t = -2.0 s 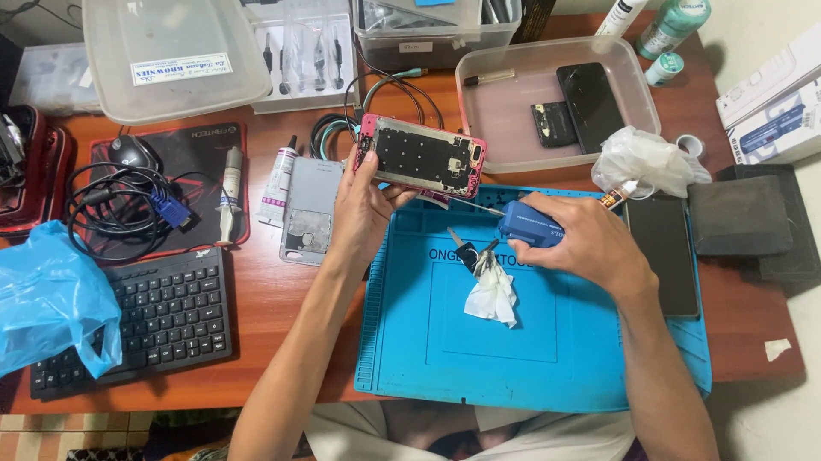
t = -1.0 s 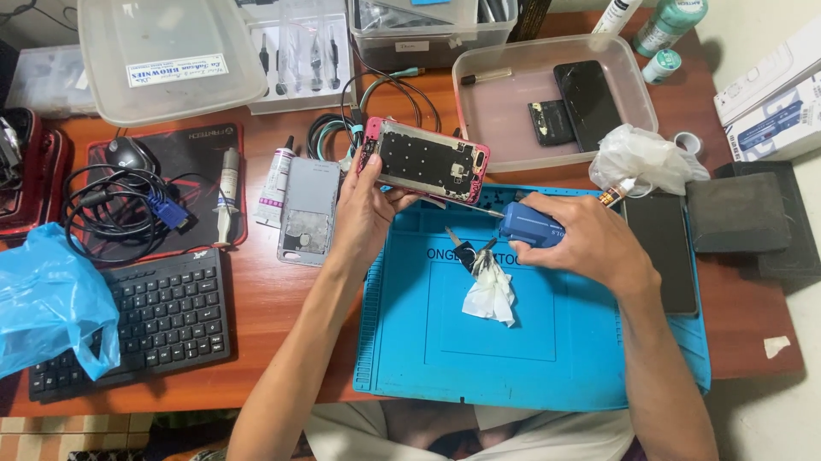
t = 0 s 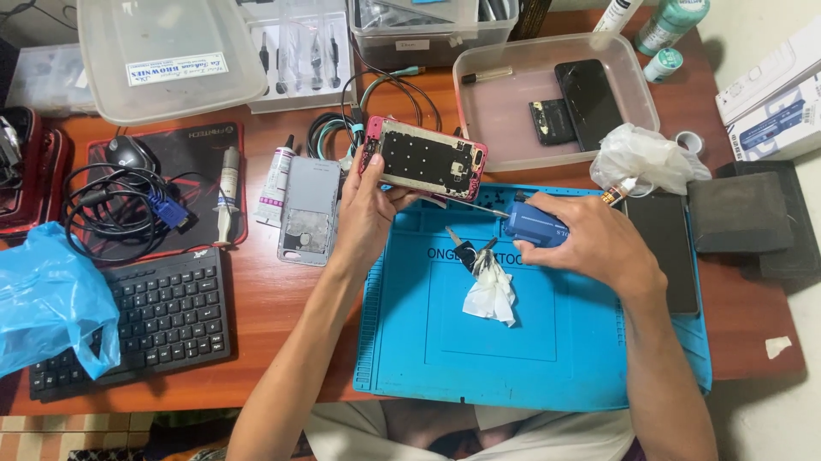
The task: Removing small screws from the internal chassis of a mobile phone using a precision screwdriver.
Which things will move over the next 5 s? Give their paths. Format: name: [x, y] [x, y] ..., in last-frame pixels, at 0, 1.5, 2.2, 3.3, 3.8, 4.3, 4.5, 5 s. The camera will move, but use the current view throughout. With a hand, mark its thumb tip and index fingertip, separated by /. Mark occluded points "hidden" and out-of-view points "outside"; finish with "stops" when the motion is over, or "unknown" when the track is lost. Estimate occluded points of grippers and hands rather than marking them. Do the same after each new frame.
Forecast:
pink phone chassis: [426, 159] [438, 167] [442, 168] [474, 253] [494, 244] [496, 248] [498, 249] [559, 198]
blue electric precision screwdriver: [548, 229] [541, 231] [543, 230] [535, 234] [527, 236] [526, 239] [526, 238] [605, 197]
left hand: [375, 160]/[378, 139] [387, 166]/[392, 147] [389, 165]/[396, 145] [459, 207]/[467, 181] [445, 201]/[447, 176] [431, 183]/[432, 182] [428, 179]/[429, 182] [468, 196]/[461, 199]
right hand: [512, 253]/[527, 212] [501, 257]/[516, 211] [508, 250]/[515, 209] [524, 246]/[497, 219] [514, 239]/[492, 237] [509, 245]/[490, 233] [507, 243]/[490, 229] [604, 174]/[565, 185]

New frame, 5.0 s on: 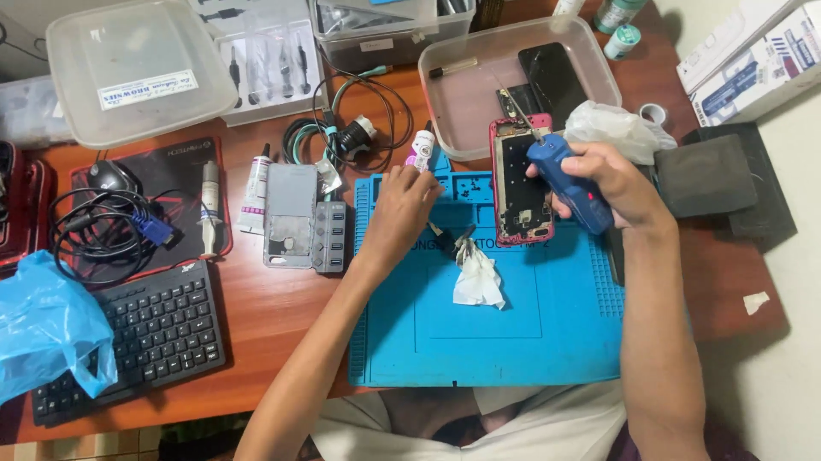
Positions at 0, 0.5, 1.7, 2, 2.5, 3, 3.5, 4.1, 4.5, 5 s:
pink phone chassis: [522, 181] [516, 187] [430, 182] [404, 164] [405, 167] [403, 167] [402, 165] [410, 168] stops
blue electric precision screwdriver: [564, 175] [559, 182] [529, 195] [521, 214] [521, 215] [525, 214] [520, 215] [516, 217] stops
left hand: [439, 188]/[433, 192] [428, 195]/[431, 196] [420, 200]/[410, 164] [338, 151]/[367, 127] [329, 152]/[363, 124] [331, 152]/[365, 127] stops
right hand: [559, 153]/[528, 168] [554, 165]/[525, 174] [506, 213]/[502, 188] [496, 230]/[497, 205] [494, 237]/[495, 203] [494, 241]/[501, 203] [488, 243]/[497, 203] [482, 244]/[492, 204] [483, 239]/[491, 202] [478, 239]/[485, 205]

